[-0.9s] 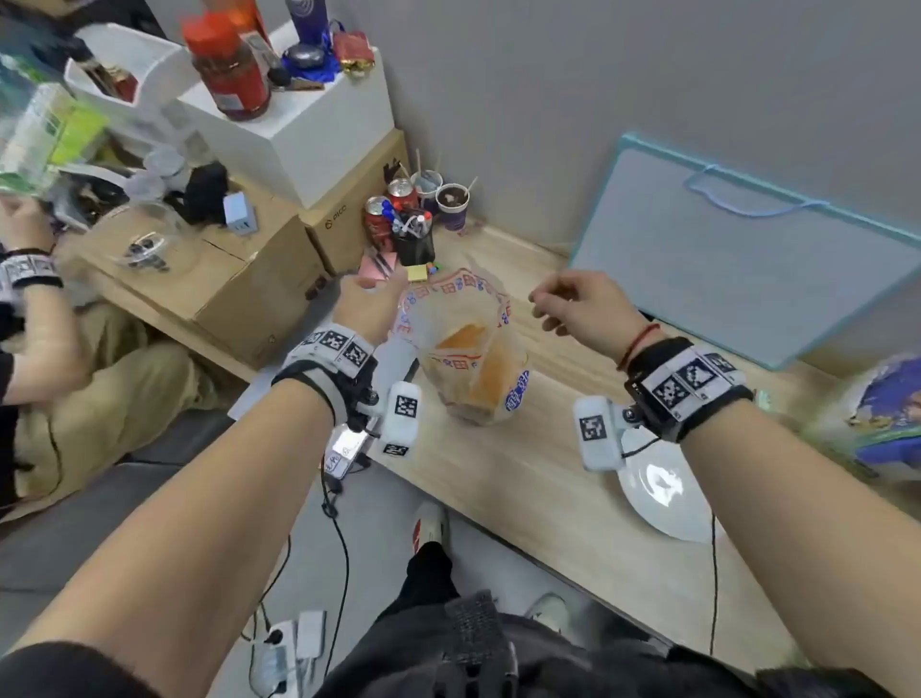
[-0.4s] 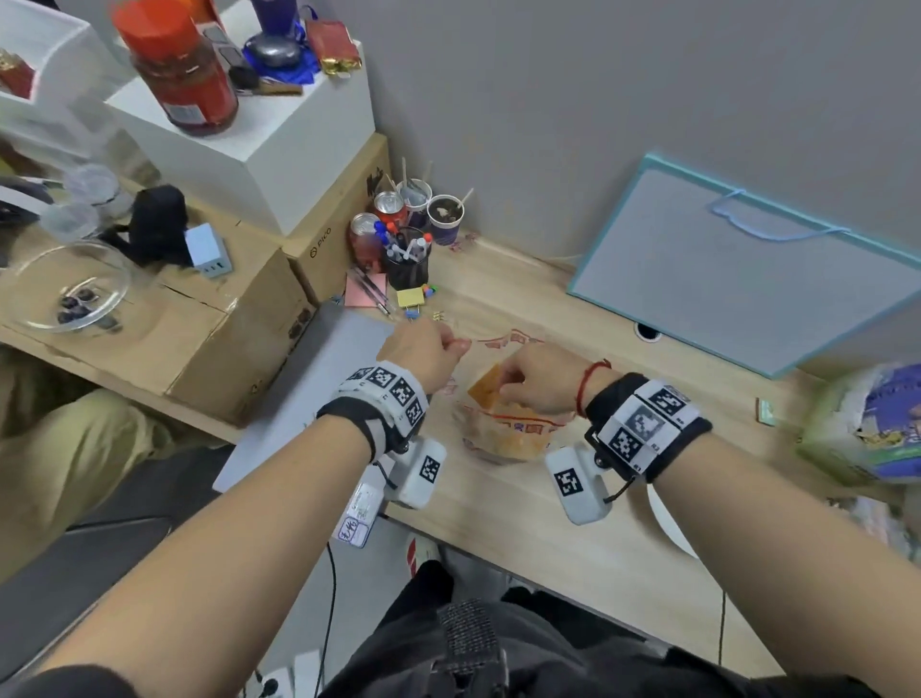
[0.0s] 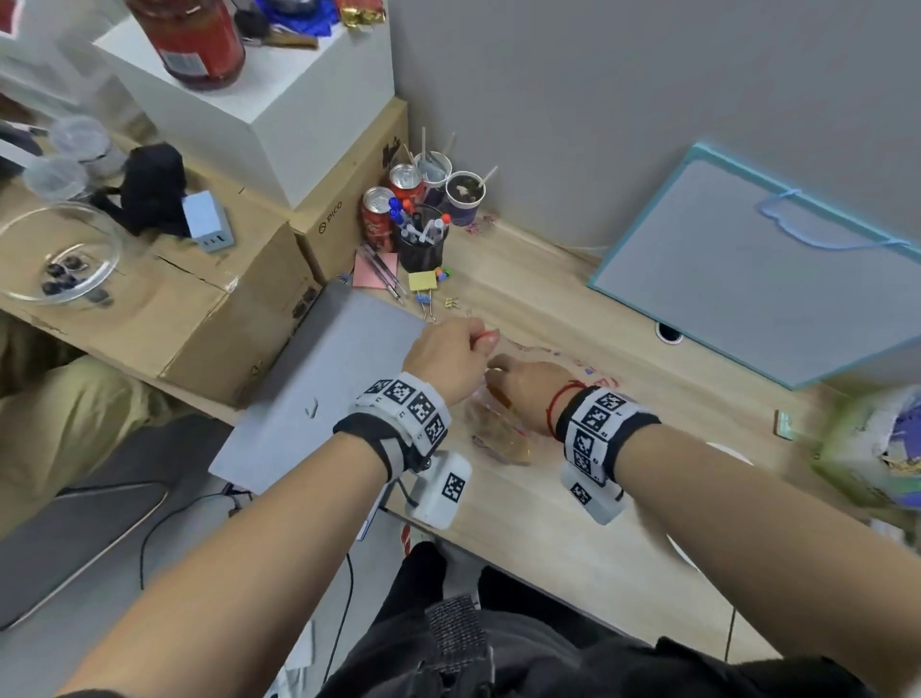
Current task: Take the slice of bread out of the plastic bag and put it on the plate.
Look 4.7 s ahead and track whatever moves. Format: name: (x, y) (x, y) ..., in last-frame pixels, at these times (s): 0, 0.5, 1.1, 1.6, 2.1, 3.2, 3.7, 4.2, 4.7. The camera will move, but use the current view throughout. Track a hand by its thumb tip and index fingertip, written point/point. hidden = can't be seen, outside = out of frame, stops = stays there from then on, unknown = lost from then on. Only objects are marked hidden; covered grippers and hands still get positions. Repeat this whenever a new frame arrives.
clear printed plastic bread bag: (504, 417) (521, 408) (544, 406) (583, 415) (564, 444) (533, 449) stops
stack of white bread slices: (498, 400) (505, 399) (562, 323) (705, 327) (796, 427) (774, 495) (756, 494) (765, 499) (755, 505)
left hand: (491, 330)/(475, 361) (490, 313)/(480, 337) (459, 309)/(479, 302) (562, 433)/(555, 420) (529, 418)/(526, 394) (750, 480)/(708, 446) (732, 494)/(700, 449) (731, 481)/(704, 463) (714, 497)/(687, 473)
right hand: (514, 410)/(494, 383) (514, 389)/(511, 379) (582, 315)/(583, 297) (735, 320)/(739, 310) (812, 417)/(819, 412) (782, 498)/(773, 491) (758, 500)/(760, 496) (769, 503)/(776, 496) (764, 518)/(779, 507)

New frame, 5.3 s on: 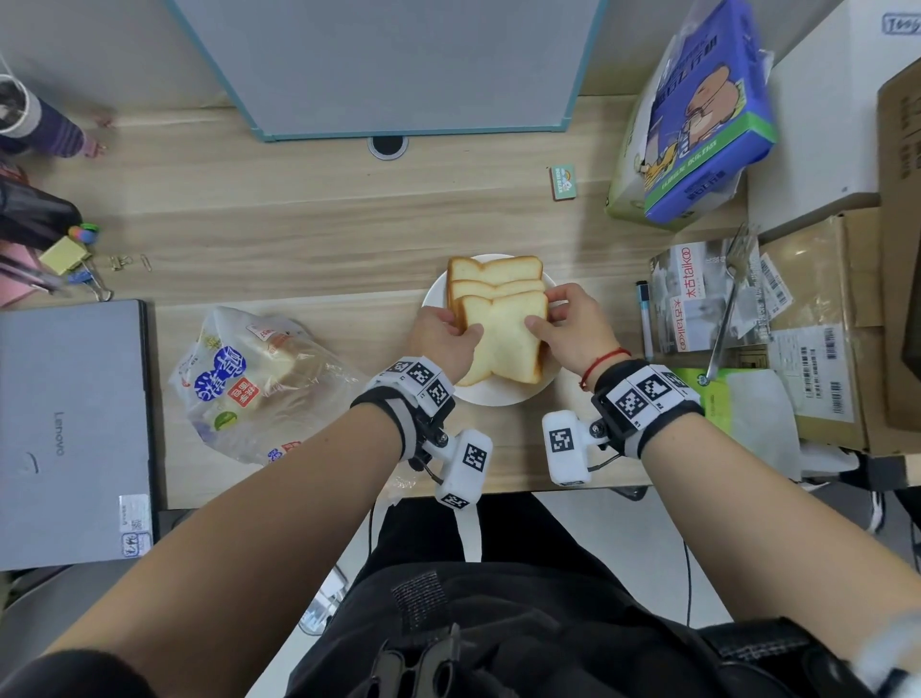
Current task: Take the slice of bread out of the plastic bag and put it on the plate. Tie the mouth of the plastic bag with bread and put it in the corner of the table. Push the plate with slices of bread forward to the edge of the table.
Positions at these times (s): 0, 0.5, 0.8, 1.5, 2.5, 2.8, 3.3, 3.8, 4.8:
clear printed plastic bread bag: (262, 383) (262, 383) (262, 383) (234, 383) (109, 196) (112, 179) (145, 101) (131, 91) (131, 91)
stack of white bread slices: (498, 318) (499, 326) (496, 326) (495, 369) (495, 369) (495, 369) (495, 369) (495, 369) (487, 299)
round white plate: (495, 330) (495, 330) (495, 330) (495, 330) (495, 330) (495, 330) (495, 330) (495, 330) (481, 301)
left hand: (476, 322)/(450, 316) (466, 330)/(451, 329) (437, 328)/(417, 314) (235, 346)/(297, 368) (86, 242)/(40, 117) (104, 159)/(98, 158) (139, 114)/(104, 91) (227, 175)/(154, 192) (404, 301)/(413, 284)
right hand: (526, 318)/(542, 301) (535, 344)/(558, 317) (510, 319)/(532, 299) (260, 405)/(263, 397) (89, 156)/(65, 164) (42, 138)/(58, 133) (231, 133)/(213, 123) (291, 159)/(288, 154) (553, 300)/(546, 280)

